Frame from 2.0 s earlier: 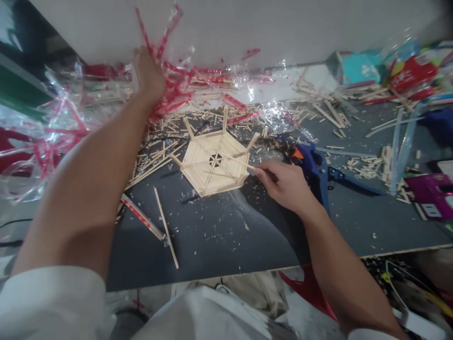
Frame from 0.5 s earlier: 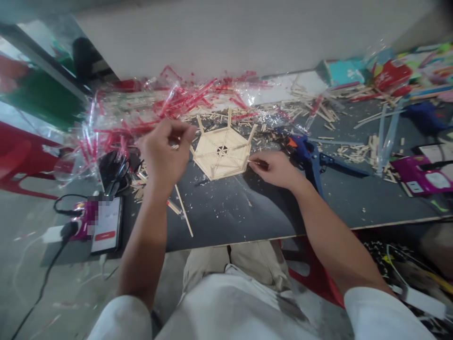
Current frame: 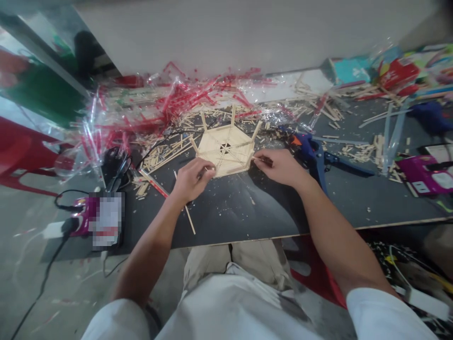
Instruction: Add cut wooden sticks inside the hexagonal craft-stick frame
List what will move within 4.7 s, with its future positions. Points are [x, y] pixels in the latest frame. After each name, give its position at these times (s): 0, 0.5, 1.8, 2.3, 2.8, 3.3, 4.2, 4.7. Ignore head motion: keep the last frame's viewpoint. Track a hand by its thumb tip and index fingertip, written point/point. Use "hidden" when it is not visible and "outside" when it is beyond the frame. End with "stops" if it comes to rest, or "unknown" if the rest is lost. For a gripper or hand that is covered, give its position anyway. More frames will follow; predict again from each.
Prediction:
long thin wooden stick: [237, 161] [236, 162] hidden [259, 136] [246, 154] [242, 165] stops
left hand: [214, 170]/[213, 170] [218, 176]/[213, 175] [215, 176]/[212, 168] [215, 174]/[213, 167] [213, 167]/[212, 158] [215, 167]/[212, 157] [211, 164]/[212, 158] [214, 164]/[214, 161]

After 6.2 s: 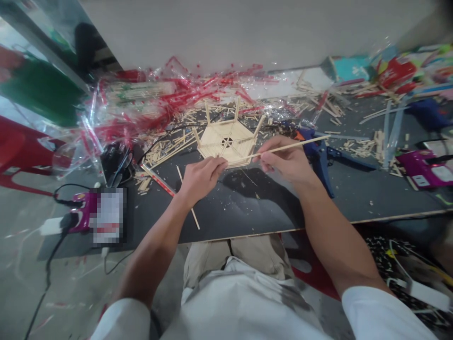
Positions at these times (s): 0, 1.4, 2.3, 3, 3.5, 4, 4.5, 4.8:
long thin wooden stick: [278, 149] [256, 145] [258, 143] [265, 143] [263, 147] stops
left hand: [224, 166]/[226, 164] [215, 159]/[218, 150] [219, 160]/[221, 148] [218, 160]/[230, 151] [217, 158]/[225, 151] [218, 156]/[220, 153] stops
right hand: [260, 156]/[261, 154] [278, 133]/[278, 136] [280, 131]/[279, 135] [273, 137]/[271, 141] [261, 146]/[266, 147] stops

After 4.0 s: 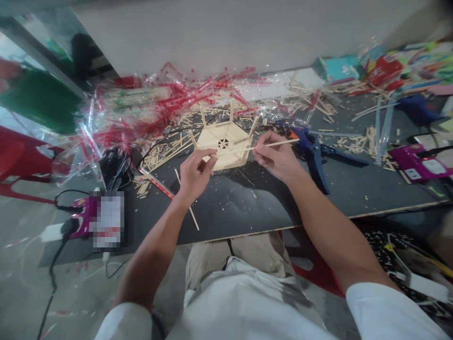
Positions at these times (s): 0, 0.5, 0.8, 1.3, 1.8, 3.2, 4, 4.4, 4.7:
long thin wooden stick: [257, 147] [257, 147] [258, 147] [257, 146] [255, 147] [254, 143] [245, 148] stops
right hand: [255, 148]/[261, 148] [255, 147]/[261, 147] [255, 146]/[262, 146] [255, 146]/[261, 146] [254, 145]/[259, 148] [261, 138]/[269, 134] [255, 147]/[255, 146] [249, 156]/[247, 150] [251, 154]/[249, 155]

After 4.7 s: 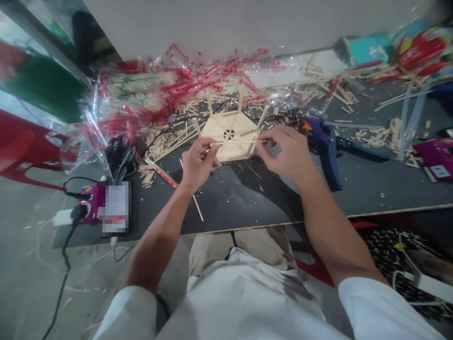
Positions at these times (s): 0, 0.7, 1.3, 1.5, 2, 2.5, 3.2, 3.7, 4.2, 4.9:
left hand: [218, 145]/[217, 145] [168, 138]/[153, 135] [178, 127]/[163, 117] [180, 126]/[167, 114] [180, 125]/[172, 114] unknown

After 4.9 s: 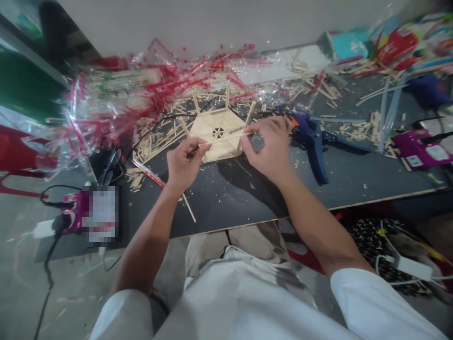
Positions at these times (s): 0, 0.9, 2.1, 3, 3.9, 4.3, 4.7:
long thin wooden stick: [241, 136] [241, 137] [241, 136] [241, 135] [242, 140] [236, 166] [233, 165]
left hand: [207, 145]/[204, 145] [207, 145]/[205, 145] [207, 145]/[204, 145] [207, 146]/[205, 146] [210, 155]/[211, 146] [220, 176]/[226, 171] [218, 178]/[226, 168]
right hand: [244, 137]/[243, 135] [244, 138]/[246, 136] [245, 138]/[247, 137] [244, 138]/[246, 136] [248, 140]/[250, 142] [236, 167]/[239, 169] [233, 170]/[237, 173]

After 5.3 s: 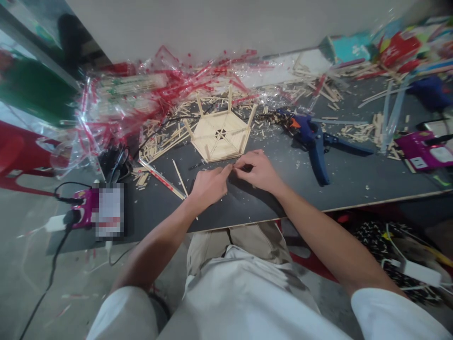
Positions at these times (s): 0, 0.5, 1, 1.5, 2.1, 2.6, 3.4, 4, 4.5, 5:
long thin wooden stick: [234, 167] [235, 166] [235, 166] [235, 167] [234, 167] [233, 167] [235, 167] [247, 162] stops
blue-handled cutter: [325, 142] [325, 142] [325, 142] [325, 142] [325, 142] [325, 142] [325, 142] [325, 142] [330, 149] [385, 163]
left hand: [220, 178]/[229, 167] [220, 178]/[229, 166] [220, 178]/[229, 165] [220, 179]/[229, 166] [219, 179]/[229, 166] [217, 179]/[227, 166] [221, 177]/[228, 167] [230, 172]/[231, 169] stops
right hand: [235, 170]/[237, 172] [235, 170]/[237, 172] [235, 169]/[236, 172] [234, 170]/[236, 172] [234, 170]/[235, 172] [233, 169]/[234, 172] [240, 166]/[240, 167] [319, 165]/[346, 139] [333, 162]/[358, 151] [384, 183]/[397, 186]

